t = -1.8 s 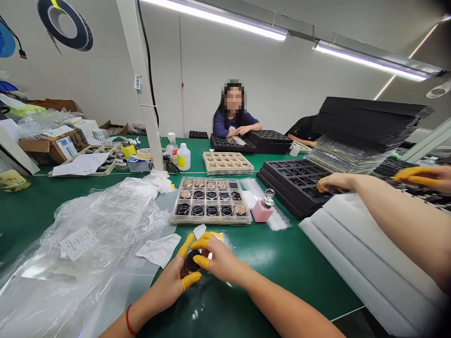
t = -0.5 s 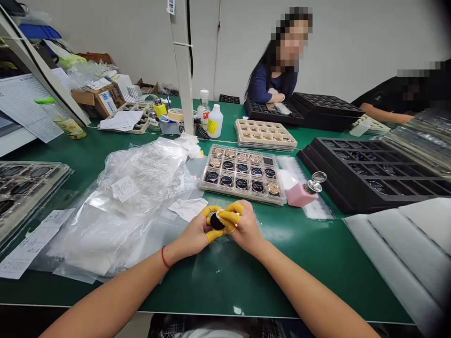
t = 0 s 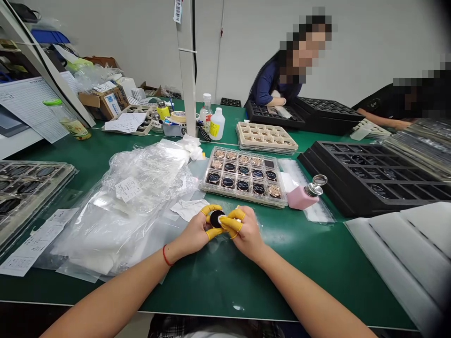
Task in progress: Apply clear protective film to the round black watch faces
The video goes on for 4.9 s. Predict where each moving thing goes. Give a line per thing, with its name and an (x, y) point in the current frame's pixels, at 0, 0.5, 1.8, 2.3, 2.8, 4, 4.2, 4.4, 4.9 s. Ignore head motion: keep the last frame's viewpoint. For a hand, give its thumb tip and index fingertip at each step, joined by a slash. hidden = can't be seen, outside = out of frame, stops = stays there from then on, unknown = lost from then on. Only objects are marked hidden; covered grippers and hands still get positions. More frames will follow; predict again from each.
round black watch face: (216, 219) (219, 221) (222, 226) (222, 226) (221, 225) (220, 222) (218, 224) (220, 225) (218, 219)
small white wiping cloth: (222, 221) (227, 207) (227, 203) stops
white scraper card with yellow edge: (247, 217) (247, 217) (247, 217) (247, 217) (247, 217) (234, 205) (220, 221) (227, 212) (218, 227)
left hand: (225, 229)/(222, 210) (226, 230)/(224, 212) (228, 237)/(230, 216) (229, 237)/(229, 216) (228, 237)/(229, 216) (227, 234)/(225, 215) (228, 235)/(226, 215) (229, 237)/(229, 217) (226, 231)/(223, 211)
right hand: (224, 222)/(217, 221) (228, 208)/(223, 206) (230, 220)/(229, 223) (230, 220)/(227, 221) (231, 221)/(227, 222) (239, 211)/(236, 210) (228, 222)/(225, 224) (234, 215)/(229, 216) (227, 227)/(219, 227)

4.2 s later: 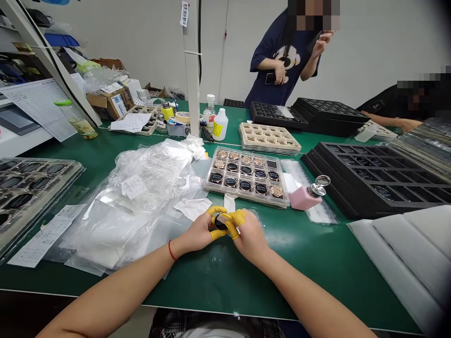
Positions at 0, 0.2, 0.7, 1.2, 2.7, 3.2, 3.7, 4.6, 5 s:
round black watch face: (221, 222) (223, 223) (220, 217) (224, 223) (273, 163) stops
round black watch face: (259, 161) (259, 161) (259, 161) (259, 161) (259, 161) (259, 161) (259, 161) (260, 161) (223, 225)
white scraper card with yellow edge: (223, 219) (230, 211) (221, 225) (247, 216) stops
right hand: (231, 221)/(228, 222) (236, 214)/(232, 215) (230, 225)/(222, 225) (230, 216)/(225, 207) unknown

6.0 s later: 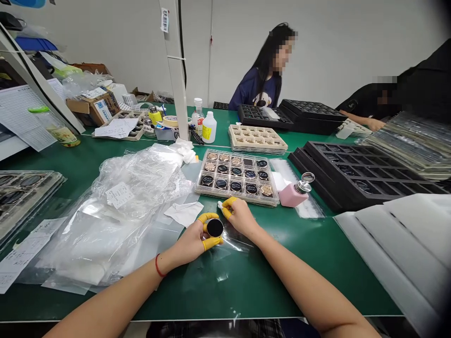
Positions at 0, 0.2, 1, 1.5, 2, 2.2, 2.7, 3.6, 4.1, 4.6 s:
round black watch face: (215, 227) (211, 224) (210, 221) (204, 216) (192, 204) (188, 203) outside outside (66, 230) (160, 214)
small white wiping cloth: (221, 205) (211, 231) (210, 230) (222, 211) stops
clear plastic backing sheet: (225, 258) (225, 258) (225, 258) (225, 258) (208, 260) (201, 263) hidden hidden hidden hidden
left hand: (222, 238)/(219, 219) (220, 238)/(220, 219) (215, 233)/(214, 213) (214, 226)/(207, 207) (202, 210)/(192, 195) (199, 208)/(188, 193) outside outside (91, 230)/(72, 216) (173, 218)/(161, 202)
right hand: (224, 211)/(222, 212) (215, 231)/(210, 233) (214, 230)/(209, 229) (223, 221)/(222, 204) (235, 281)/(221, 281) (228, 278)/(210, 286) (189, 261)/(178, 261) (151, 196)/(149, 178) (164, 172)/(158, 164) (198, 291)/(195, 272)

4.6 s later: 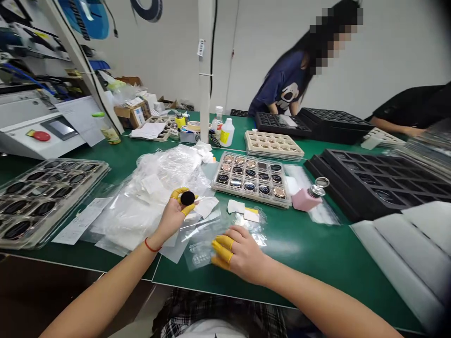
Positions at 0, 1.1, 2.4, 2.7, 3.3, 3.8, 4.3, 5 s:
round black watch face: (187, 198) (223, 192) (235, 215) (235, 215) (235, 213) (233, 211) (234, 215) (246, 194)
white scraper card with yellow edge: (252, 215) hidden hidden hidden hidden (247, 204) (240, 209) (258, 207)
clear sheet of printed protective films: (210, 244) (234, 253) stops
left hand: (197, 203)/(187, 190) (227, 203)/(219, 189) (242, 228)/(241, 211) (241, 228)/(240, 211) (242, 227)/(240, 210) (241, 224)/(238, 208) (242, 227)/(242, 212) (237, 222)/(234, 200)
right hand: (216, 261)/(214, 247) (256, 211)/(251, 201) (239, 210)/(240, 214) (239, 211)/(240, 216) (248, 213)/(246, 206) (252, 210)/(250, 208) (243, 210)/(240, 209) (249, 190)/(247, 182)

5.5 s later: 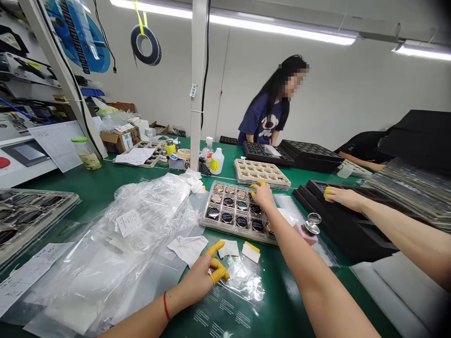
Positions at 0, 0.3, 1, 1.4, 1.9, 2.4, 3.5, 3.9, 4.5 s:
round black watch face: (242, 193) (242, 194) (221, 267) (228, 274) (229, 275) (224, 267) (220, 254) (221, 253) (229, 271)
small white wiping cloth: (228, 248) (228, 248) (228, 248) (228, 248) (226, 246) (221, 260) (230, 248) stops
left hand: (226, 271)/(229, 260) (226, 270)/(225, 273) (233, 281)/(233, 253) (236, 291)/(236, 260) (236, 291)/(233, 266) (232, 281)/(231, 260) (227, 265)/(220, 244) (226, 264)/(220, 243) (237, 286)/(235, 260)
right hand: (251, 193)/(250, 189) (242, 194)/(244, 193) (232, 272)/(221, 273) (232, 272)/(231, 274) (231, 245)/(230, 243) (227, 266)/(219, 266) (242, 245)/(239, 238) (241, 257)/(242, 262) (235, 264)/(236, 269)

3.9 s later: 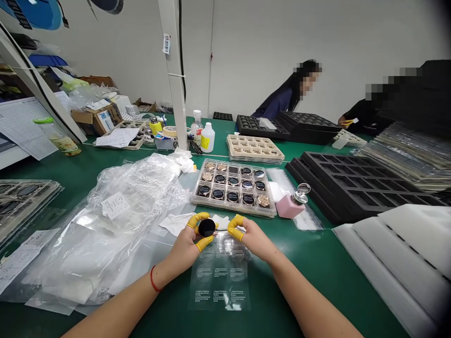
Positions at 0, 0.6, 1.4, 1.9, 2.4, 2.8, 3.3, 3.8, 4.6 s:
round black watch face: (206, 227) (215, 242) (214, 242) (215, 242) (215, 241) (213, 238) (212, 238) (212, 237) (214, 240)
white scraper card with yellow edge: (240, 223) (240, 223) (240, 223) (240, 223) (240, 223) (239, 222) (214, 237) (213, 244) (221, 233)
left hand: (214, 236)/(208, 217) (223, 254)/(223, 231) (223, 254)/(222, 232) (223, 254)/(221, 232) (223, 254)/(221, 232) (221, 251)/(218, 230) (220, 249)/(219, 229) (214, 247)/(217, 228) (220, 251)/(222, 232)
right hand: (229, 229)/(230, 233) (221, 235)/(223, 240) (222, 237)/(224, 240) (223, 238)/(223, 240) (223, 238)/(223, 241) (242, 225)/(245, 221) (221, 240)/(215, 236) (220, 246)/(212, 242) (227, 234)/(219, 232)

